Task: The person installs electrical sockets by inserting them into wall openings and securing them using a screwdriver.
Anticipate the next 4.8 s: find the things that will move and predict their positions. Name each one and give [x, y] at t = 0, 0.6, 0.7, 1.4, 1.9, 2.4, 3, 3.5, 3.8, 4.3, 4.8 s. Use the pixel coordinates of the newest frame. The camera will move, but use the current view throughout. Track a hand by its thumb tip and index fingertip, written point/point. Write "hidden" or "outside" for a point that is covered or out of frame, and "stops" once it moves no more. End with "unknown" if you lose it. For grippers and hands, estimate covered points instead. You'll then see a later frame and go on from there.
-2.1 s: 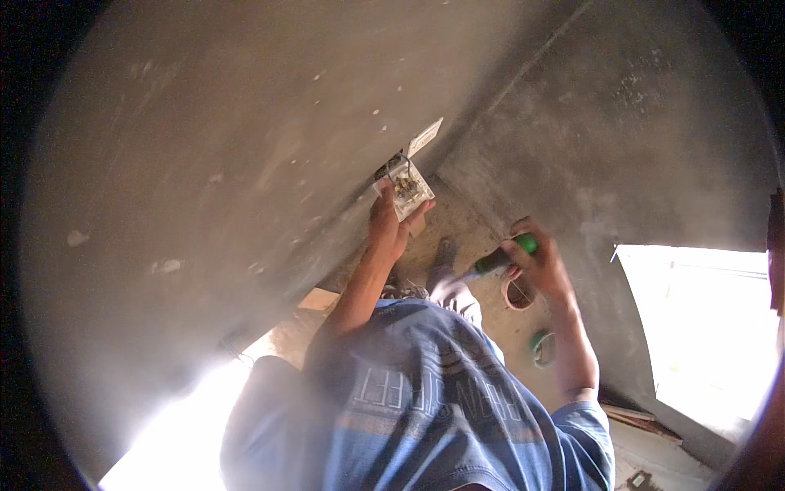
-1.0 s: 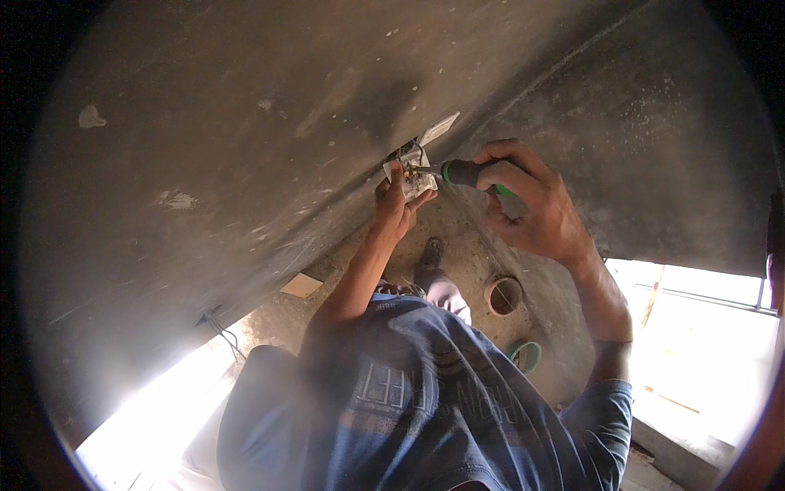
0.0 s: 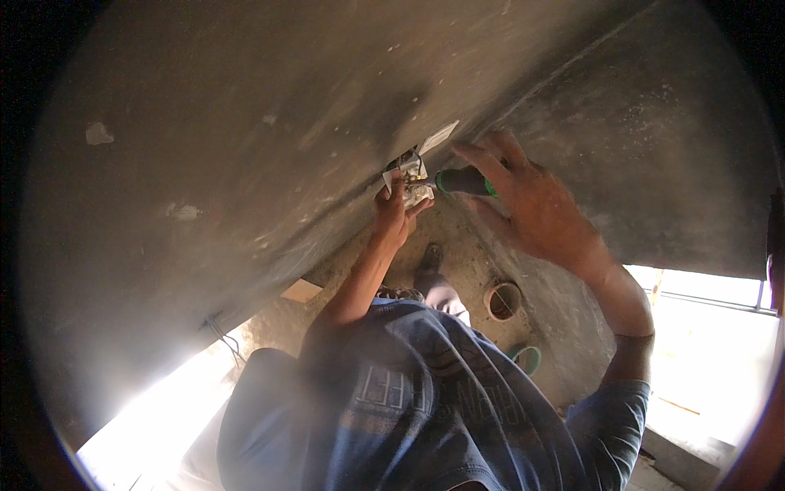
white electrical socket: [410, 183] [411, 185] [411, 183] [408, 185] [407, 182] [409, 182] [409, 183] [411, 180] [414, 185] [437, 192] [433, 195]
green and black screwdriver: [456, 180] [451, 177] [448, 180] [460, 180] [455, 180] [452, 183] [444, 188] [444, 187] [458, 200] [533, 388] outside
left hand: [397, 170]/[409, 177] [399, 173]/[407, 177] [398, 171]/[407, 179] [396, 173]/[405, 176] [393, 173]/[401, 177] [396, 173]/[406, 177] [397, 173]/[404, 175] [400, 174]/[406, 177] [414, 182]/[401, 178] [413, 176]/[415, 151] [438, 212]/[440, 217]
right hand: [475, 194]/[468, 158] [459, 199]/[437, 160] [472, 204]/[444, 166] [459, 204]/[432, 181] [460, 215]/[443, 187] [469, 218]/[443, 191] [469, 215]/[456, 182] [474, 219]/[453, 186] [466, 220]/[458, 184] [509, 402]/[514, 377] outside

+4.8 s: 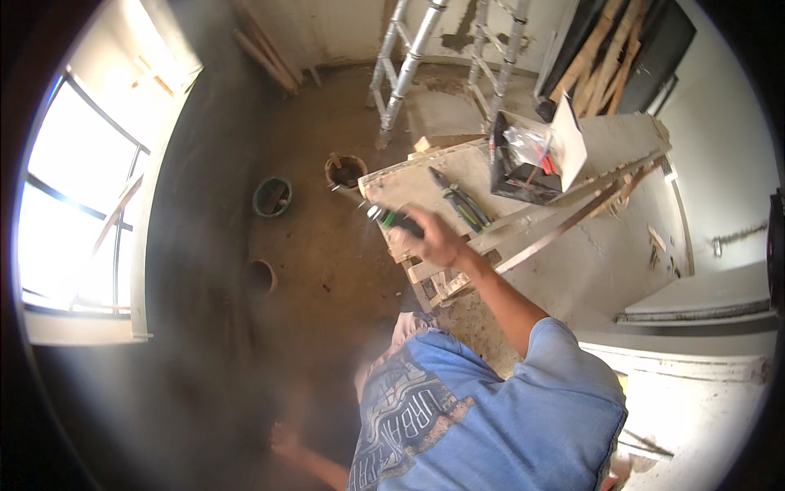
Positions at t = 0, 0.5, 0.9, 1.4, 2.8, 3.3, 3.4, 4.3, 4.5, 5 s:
green and black screwdriver: [388, 217] [485, 186] [500, 198] hidden hidden hidden hidden hidden hidden hidden
left hand: [269, 446]/[270, 433] [276, 356]/[283, 346] [295, 380]/[298, 372] outside/[304, 479] outside outside outside outside outside outside
right hand: [395, 234]/[397, 220] [490, 203]/[494, 187] [421, 183]/[417, 175] [221, 430]/[219, 437] outside outside outside outside outside outside

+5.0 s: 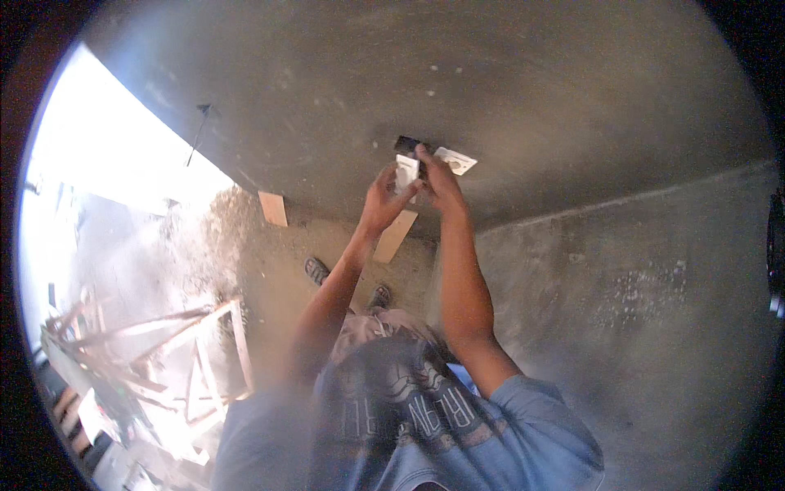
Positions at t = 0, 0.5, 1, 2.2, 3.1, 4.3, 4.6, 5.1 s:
white electrical socket: [407, 174] [394, 168] [392, 169] [396, 175] [401, 178] [409, 171] [405, 168] [406, 157]
left hand: [413, 181]/[404, 168] [400, 181]/[392, 157] [405, 185]/[390, 157] [397, 178]/[398, 172] [403, 179]/[403, 171] [400, 175]/[395, 164] [391, 177]/[386, 173] [393, 164]/[384, 168]
right hand: [421, 147]/[409, 160] [407, 146]/[400, 149] [415, 149]/[403, 157] [411, 184]/[415, 167] [435, 192]/[418, 151] [414, 182]/[424, 176] [413, 178]/[423, 171] [415, 170]/[425, 166]

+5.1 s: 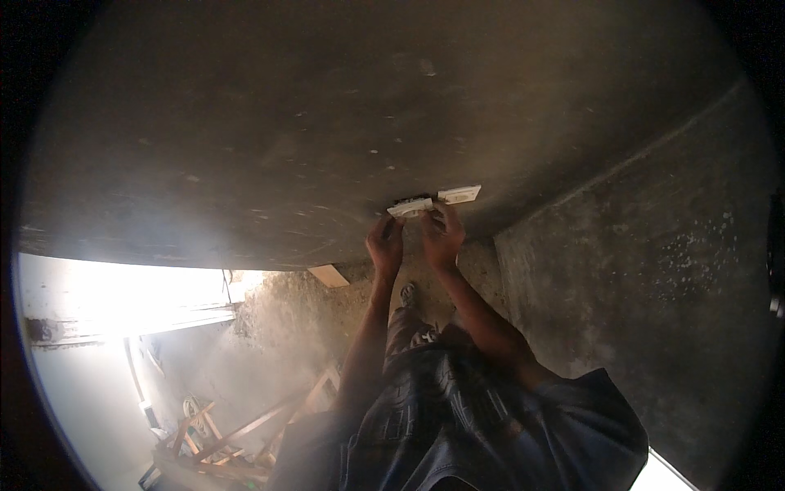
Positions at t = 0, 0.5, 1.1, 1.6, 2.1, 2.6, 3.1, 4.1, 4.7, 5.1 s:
white electrical socket: [410, 207] [410, 209] [410, 205] [443, 249] stops
small screws: hidden hidden hidden hidden hidden [584, 425] [586, 421] hidden [540, 447] hidden
left hand: [402, 218]/[396, 224] [399, 218]/[393, 216] [395, 212]/[390, 211] [411, 240]/[410, 234] [538, 341]/[542, 328] [507, 341]/[511, 338] [574, 424]/[571, 418] [567, 424]/[564, 432] [540, 437]/[542, 439] [474, 452]/[473, 455]
right hand: [424, 215]/[432, 205] [430, 213]/[436, 206] [427, 208]/[434, 208] [461, 256]/[466, 249] [590, 433]/[594, 430] [582, 431]/[583, 426] [581, 426]/[582, 423] [557, 441]/[562, 437] [548, 453]/[547, 453] [481, 468]/[484, 468]

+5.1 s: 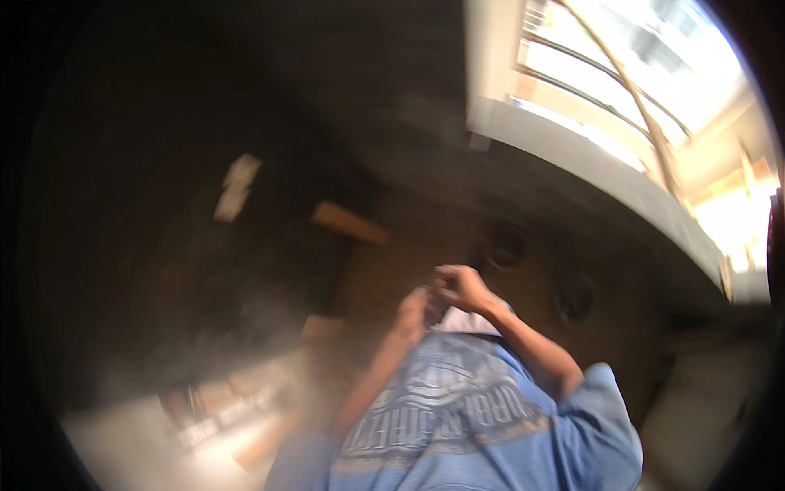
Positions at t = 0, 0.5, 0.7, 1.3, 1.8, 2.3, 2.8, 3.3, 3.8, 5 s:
white electrical socket: [229, 204] [229, 204] [229, 204] [238, 207] [242, 208] [244, 208] [243, 207] [246, 208] stops
left hand: [426, 287]/[431, 291] [340, 294]/[347, 297] [291, 270]/[293, 265] [234, 212]/[253, 207] [237, 213]/[255, 207] [240, 215]/[255, 208] [236, 214]/[255, 209] [239, 216]/[256, 212] [238, 213]/[259, 206] [257, 218]/[246, 213]
right hand: [439, 288]/[442, 285] [357, 278]/[355, 275] [297, 226]/[300, 225] [255, 200]/[257, 200] [255, 201]/[257, 203] [252, 204]/[253, 206] [251, 204]/[252, 204] [250, 204]/[252, 206] [250, 197]/[253, 204] [249, 198]/[253, 200]

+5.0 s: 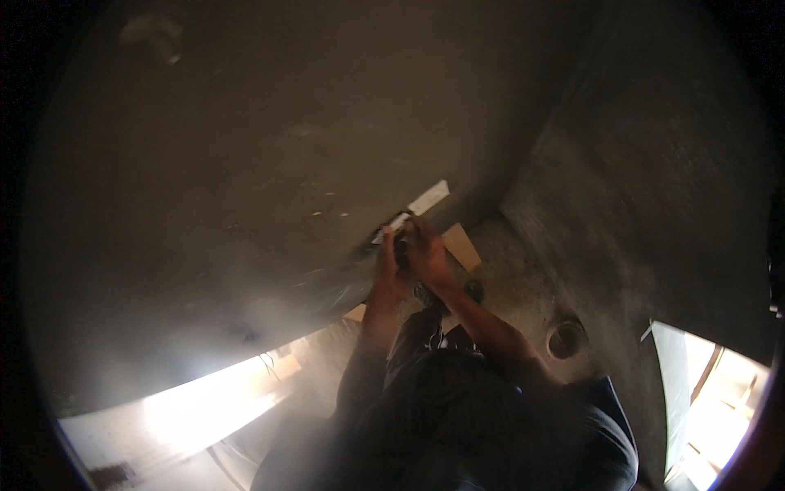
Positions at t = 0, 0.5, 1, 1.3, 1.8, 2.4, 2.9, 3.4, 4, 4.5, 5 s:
white electrical socket: [392, 227] [362, 205] [362, 205] hidden hidden hidden hidden hidden hidden hidden hidden
thin metal blade: [646, 330] [646, 330] [646, 330] [646, 330] [646, 330] [646, 330] [646, 330] [646, 330] [646, 330] [584, 243] [570, 282]
left hand: [403, 252]/[383, 227] [402, 259]/[402, 243] [479, 287]/[485, 278] [491, 314]/[492, 315] [488, 317]/[487, 322] [486, 306]/[483, 320] [489, 317]/[486, 321] [495, 313]/[491, 322] [519, 312]/[513, 285] [565, 283]/[558, 288] [553, 326]/[545, 329]
right hand: [409, 228]/[408, 226] [443, 271]/[442, 265] [494, 307]/[496, 299] [510, 325]/[505, 324] [502, 323]/[495, 324] [507, 322]/[498, 319] [505, 320]/[491, 321] [511, 316]/[494, 321] [516, 320]/[502, 319] [516, 324]/[505, 324] [518, 330]/[508, 335]

